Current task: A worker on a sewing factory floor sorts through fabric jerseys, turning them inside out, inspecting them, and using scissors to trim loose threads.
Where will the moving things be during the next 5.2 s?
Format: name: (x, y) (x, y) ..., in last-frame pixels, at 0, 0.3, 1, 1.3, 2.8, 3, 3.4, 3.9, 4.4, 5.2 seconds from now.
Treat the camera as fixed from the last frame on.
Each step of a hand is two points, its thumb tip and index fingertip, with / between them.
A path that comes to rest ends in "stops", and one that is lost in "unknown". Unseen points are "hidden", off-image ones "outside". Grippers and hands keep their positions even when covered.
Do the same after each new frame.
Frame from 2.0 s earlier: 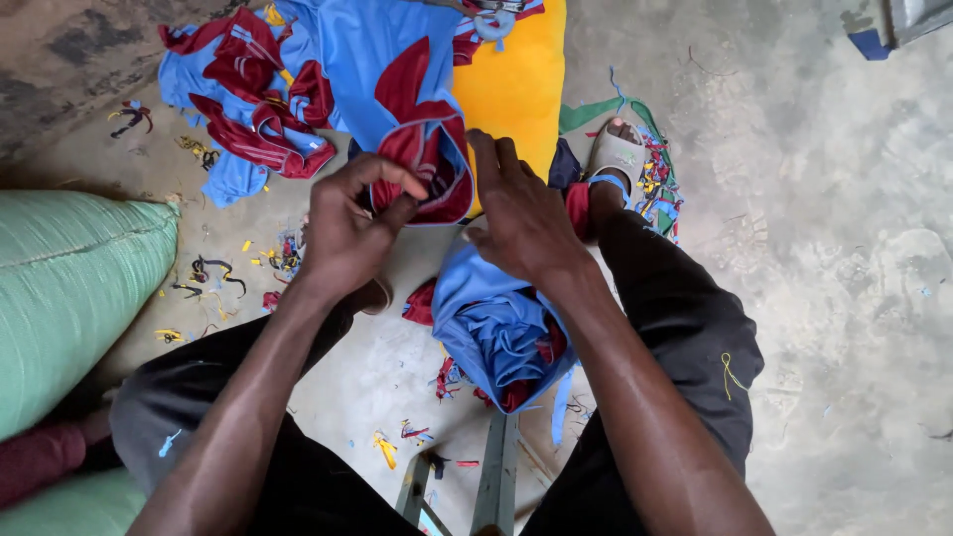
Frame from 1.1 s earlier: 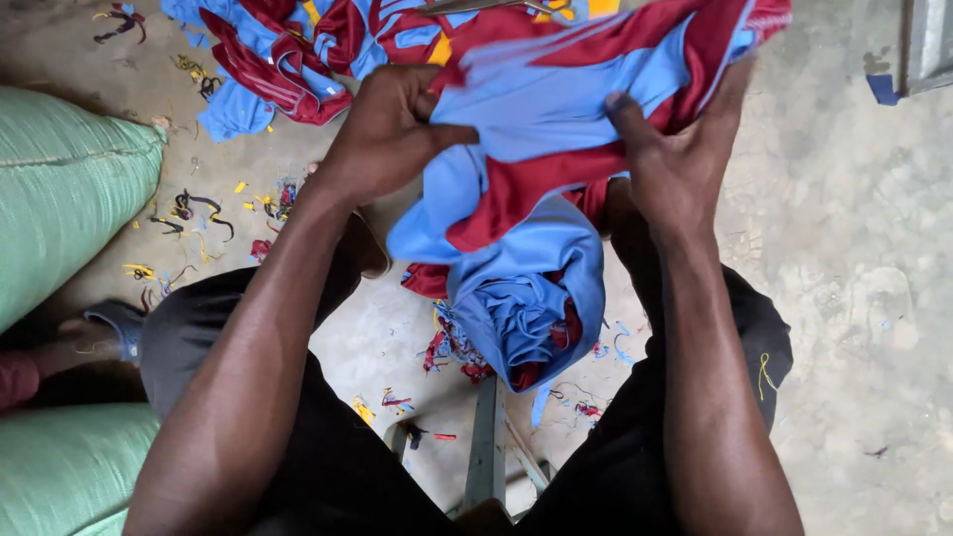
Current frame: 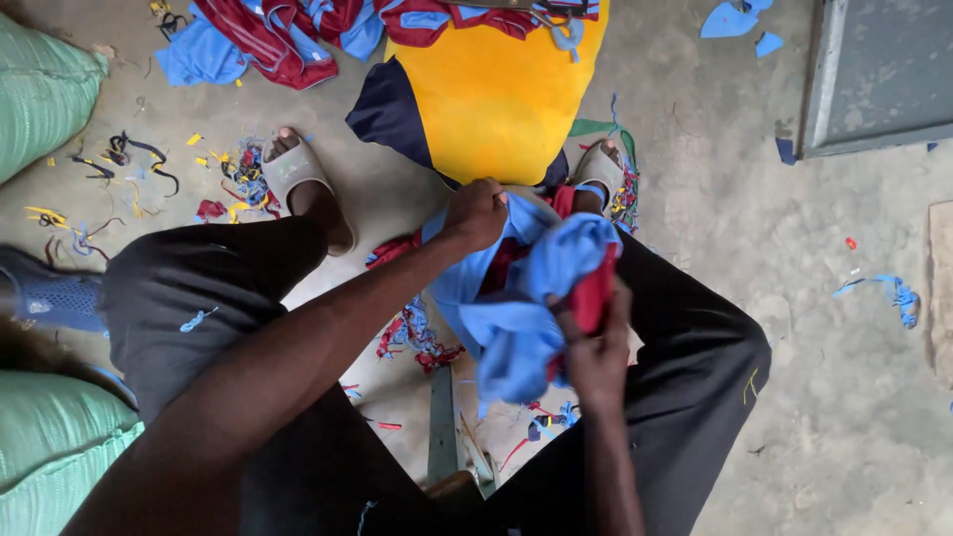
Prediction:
blue and maroon jersey: (548, 298) (500, 271) (513, 286) (510, 261) hidden (523, 256) stops
blue and maroon jersey: hidden hidden hidden hidden hidden hidden (460, 11) (472, 4) outside (604, 77)
black-handled tailor's scissors: (521, 4) (521, 4) (521, 4) (521, 4) hidden (534, 21) (486, 87) (525, 52) (525, 55) (501, 76)
blue fabric sack of jerseys: (484, 275) (492, 279) (522, 267) (513, 265) (522, 256) stops
left hand: (506, 194)/(503, 190) (510, 198)/(505, 208) (529, 237)/(520, 217) (482, 217)/(486, 178) unknown
right hand: (548, 298)/(592, 265) (475, 286)/(474, 261) (531, 240)/(539, 247) (482, 264)/(495, 233) (502, 199)/(501, 164) (523, 183)/(526, 149) (515, 191)/(521, 167) (522, 96)/(534, 74) (531, 92)/(546, 70) outside

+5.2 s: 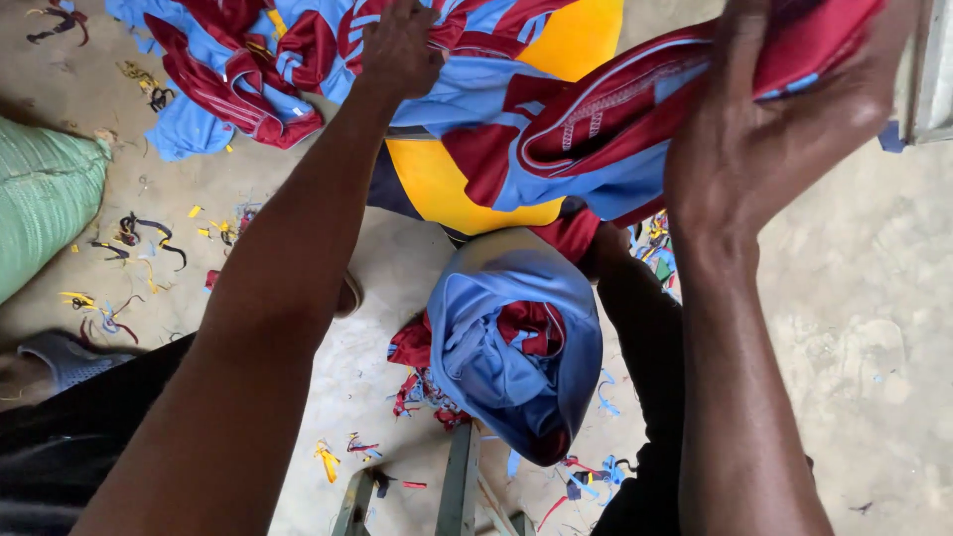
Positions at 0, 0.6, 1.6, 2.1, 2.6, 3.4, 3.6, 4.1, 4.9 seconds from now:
blue and maroon jersey: (596, 127) (542, 203) (586, 396) (509, 351) (500, 375) (516, 353) (515, 373) (625, 466) (605, 452)
blue fabric sack of jerseys: (515, 339) (515, 339) (488, 383) (497, 363) (482, 357) (509, 371) (498, 372) (444, 526) (477, 423)
left hand: (444, 50)/(436, 14) (444, 180)/(479, 143) (529, 345)/(498, 310) (521, 295)/(508, 287) (511, 280)/(508, 257) (548, 301)/(554, 293) (549, 291)/(543, 272) outside/(633, 350) (450, 439)/(497, 431)
right hand: outside (669, 54)/(697, 80) (640, 392)/(776, 378) (470, 380)/(476, 334) (508, 342)/(543, 322) (539, 327)/(553, 339) (539, 380)/(563, 350) (719, 431)/(714, 363) (562, 467)/(607, 438)

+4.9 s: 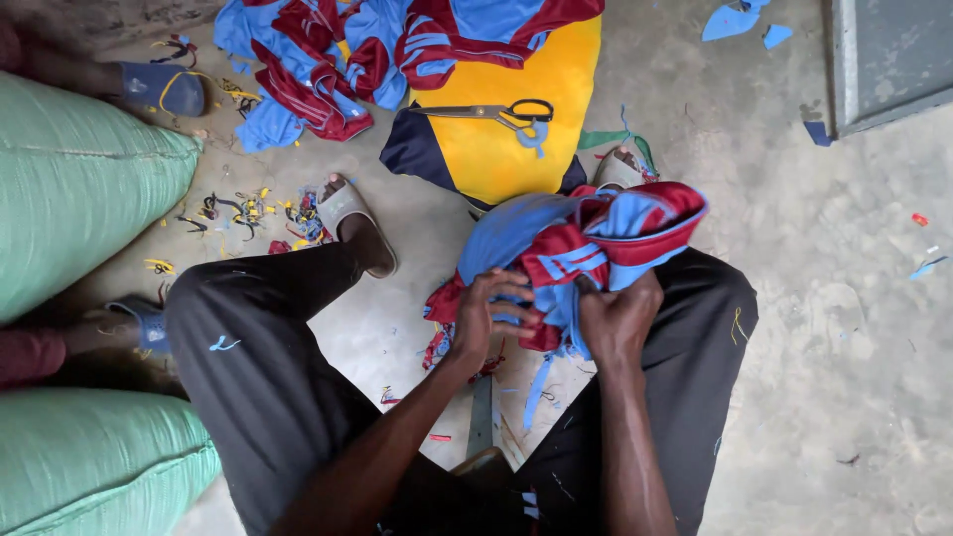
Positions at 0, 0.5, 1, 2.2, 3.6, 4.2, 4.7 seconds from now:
blue and maroon jersey: (603, 253) (619, 254) (619, 255) (617, 253) (524, 269) (518, 273) (526, 254)
blue and maroon jersey: (484, 30) (484, 30) (484, 30) (484, 30) (484, 30) (484, 30) (482, 53)
blue fabric sack of jerseys: (514, 268) (530, 270) (526, 269) (519, 270) (525, 263) (535, 267) (533, 251)
left hand: (498, 267)/(527, 282) (567, 351)/(562, 346) (530, 337)/(522, 335) (509, 363)/(500, 356) (479, 289)/(477, 310) (479, 205)/(474, 228) (453, 83)/(451, 66)
right hand: (575, 274)/(604, 245) (624, 246)/(649, 235) (626, 224)/(647, 216) (622, 223)/(664, 219) (487, 273)/(477, 281) (526, 288)/(530, 289) (508, 261)/(512, 251)

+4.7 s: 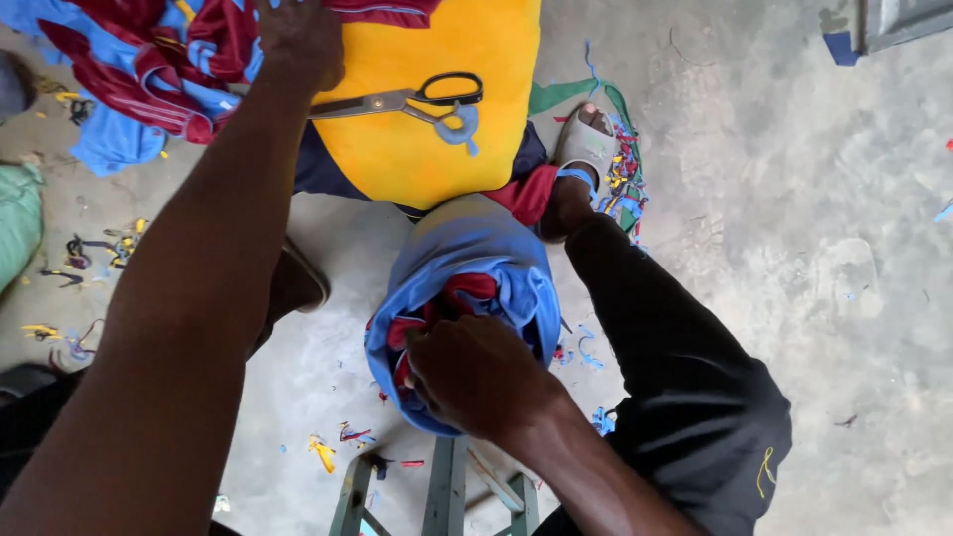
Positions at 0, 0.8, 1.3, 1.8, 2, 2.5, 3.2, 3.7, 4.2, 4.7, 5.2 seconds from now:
blue and maroon jersey: (454, 320) (452, 349) (452, 349) (452, 349) (452, 349) hidden hidden hidden hidden hidden hidden
blue and maroon jersey: (357, 9) (390, 181) (439, 320) outside (564, 519) (456, 364) (429, 333) (417, 301) (431, 304) (432, 271) (441, 311)
blue fabric sack of jerseys: (465, 313) (465, 345) (465, 345) (465, 345) (465, 345) (485, 352) (477, 359) (473, 330) (480, 312) stops
left hand: (331, 57)/(324, 28) (266, 120)/(336, 136) (229, 233)/(242, 235) (444, 312)/(448, 300) (483, 306)/(510, 285) (461, 371)/(472, 347) (473, 352)/(485, 336) (468, 317)/(472, 303) (487, 372)/(499, 306) (491, 294)/(495, 273) (402, 332)/(367, 264)
right hand: (415, 381)/(421, 359) (474, 256)/(545, 113) (663, 213)/(685, 211) outside (677, 481)/(763, 440) (541, 384)/(551, 370) (503, 371)/(501, 373) (500, 357)/(518, 353) (522, 336)/(529, 344) (494, 357)/(505, 361) (507, 333)/(519, 346)

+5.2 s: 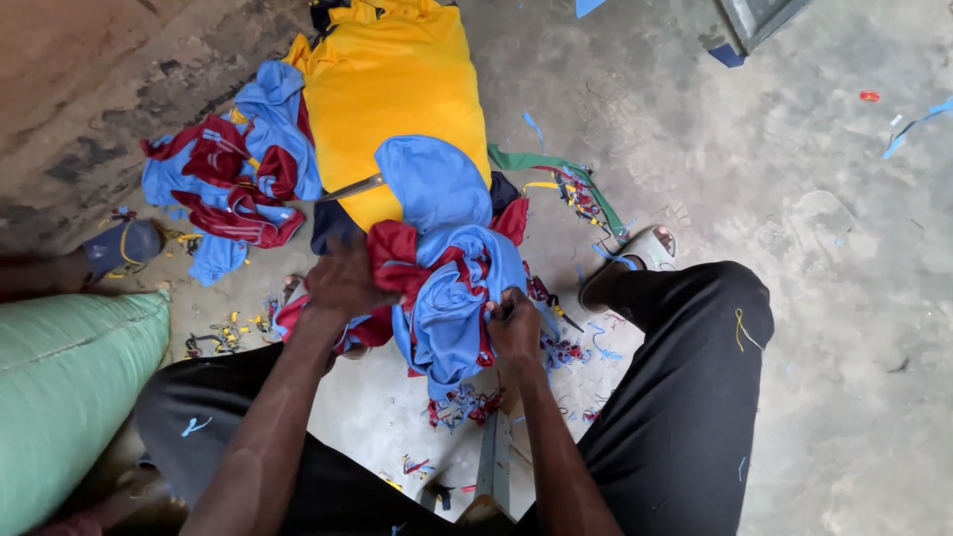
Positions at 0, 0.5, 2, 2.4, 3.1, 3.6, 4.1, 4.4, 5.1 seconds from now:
blue and maroon jersey: (417, 261) (359, 285) (449, 281) (461, 289) (444, 303) (437, 302) (446, 324) (448, 329) (419, 318)
blue fabric sack of jerseys: (469, 298) (471, 296) (485, 299) (475, 290) (469, 293) (452, 297) (456, 312) (461, 309) (432, 315)
left hand: (406, 301)/(376, 262) (340, 319)/(341, 318) (445, 248)/(445, 216) (486, 347)/(504, 325) (423, 281)/(404, 260) (490, 342)/(487, 349) (433, 326)/(435, 307) (414, 341)/(404, 351) (393, 346)/(393, 357)
right hand: (491, 300)/(502, 308) (484, 296)/(494, 304) (498, 302)/(490, 300) (505, 300)/(502, 312) (479, 297)/(481, 306) (490, 303)/(485, 308) (425, 326)/(437, 318) (430, 363)/(427, 326) (420, 347)/(417, 284)

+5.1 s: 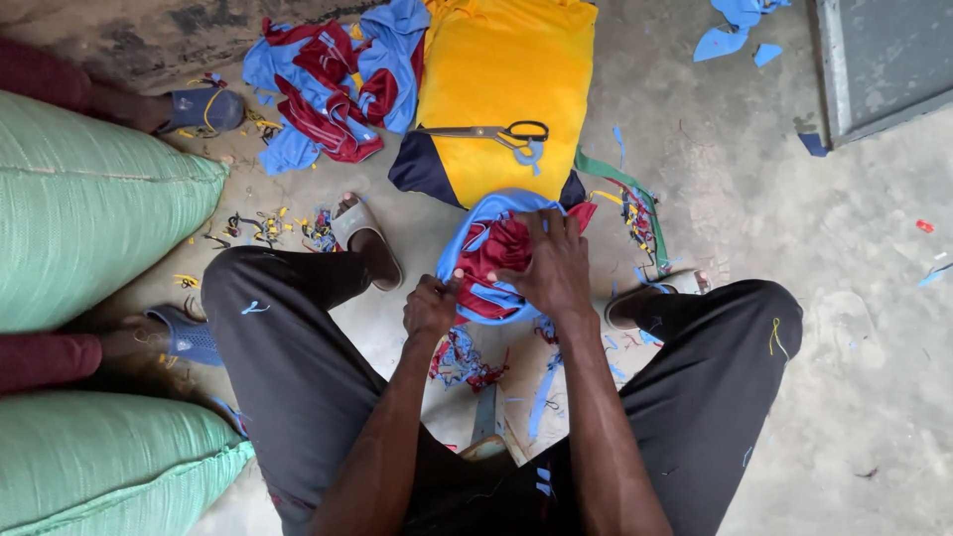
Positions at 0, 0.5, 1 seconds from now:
left hand: (451, 279)/(443, 290) (464, 282)/(455, 304) (488, 289)/(482, 271)
right hand: (489, 282)/(509, 226) (477, 267)/(502, 236) (579, 262)/(580, 253)

